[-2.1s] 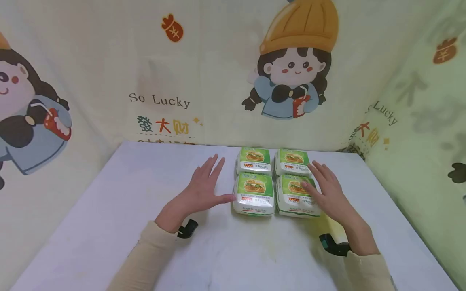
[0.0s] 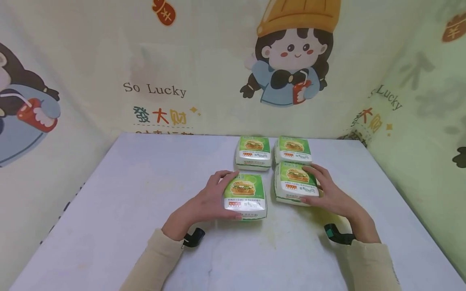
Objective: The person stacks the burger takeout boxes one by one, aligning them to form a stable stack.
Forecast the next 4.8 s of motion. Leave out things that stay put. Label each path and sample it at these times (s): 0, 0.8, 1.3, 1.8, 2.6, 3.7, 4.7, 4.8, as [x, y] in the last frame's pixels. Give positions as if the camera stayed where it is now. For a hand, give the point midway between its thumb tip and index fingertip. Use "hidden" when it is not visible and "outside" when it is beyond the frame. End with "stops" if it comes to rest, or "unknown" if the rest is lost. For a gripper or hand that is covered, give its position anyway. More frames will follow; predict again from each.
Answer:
green and white burger box: [245, 196] [247, 199] [247, 201] [248, 204] [250, 217] [252, 221] stops
green and white burger box: [296, 184] [299, 176] [296, 174] [282, 178] [259, 187] [254, 190] stops
left hand: [239, 196] [240, 197] [242, 199] [236, 197] [240, 197] [228, 190] [236, 190] [236, 190]
right hand: [303, 183] [307, 176] [305, 175] [292, 178] [267, 191] [261, 193] [275, 180] [281, 173]

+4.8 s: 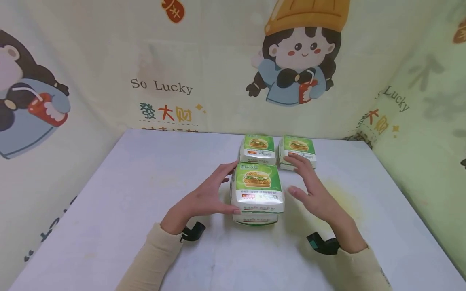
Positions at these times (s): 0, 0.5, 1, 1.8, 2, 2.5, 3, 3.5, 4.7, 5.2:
right hand: [286, 172] [307, 151] [305, 150] [305, 152] [304, 153] [308, 152] [314, 150] [318, 146] [311, 147] [310, 146]

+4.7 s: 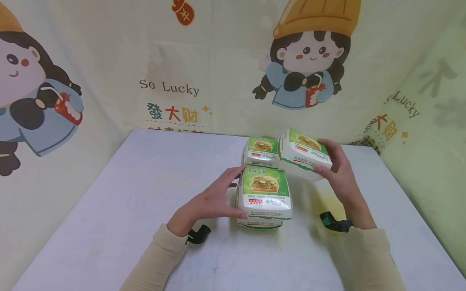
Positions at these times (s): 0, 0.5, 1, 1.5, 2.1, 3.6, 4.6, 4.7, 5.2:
green and white burger box: [305, 154] [302, 154] [284, 168] [270, 175] stops
left hand: [247, 192] [248, 192] [251, 194] [247, 193] [244, 188] [245, 184] [244, 180] stops
right hand: [318, 152] [317, 150] [299, 167] [284, 178] [284, 179] [284, 177] [312, 146] [312, 144] [294, 143]

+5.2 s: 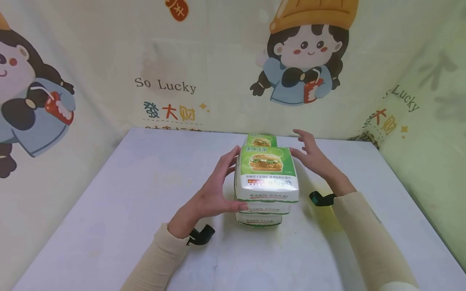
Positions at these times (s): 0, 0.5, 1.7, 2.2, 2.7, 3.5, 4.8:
green and white burger box: [261, 141] [261, 141] [260, 142] [260, 142] [266, 141] [281, 131] [294, 109]
right hand: [293, 140] [281, 142] [271, 151] [272, 151] [275, 151] [293, 131] [312, 106]

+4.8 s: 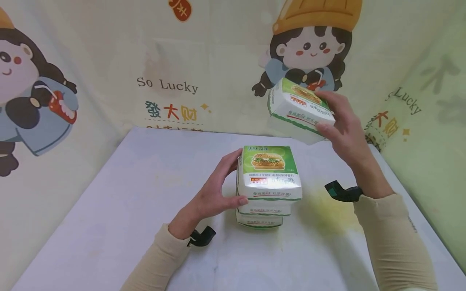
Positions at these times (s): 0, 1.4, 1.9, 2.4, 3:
green and white burger box: [300, 111] [277, 149] stops
right hand: [315, 108] [294, 145] [296, 149] stops

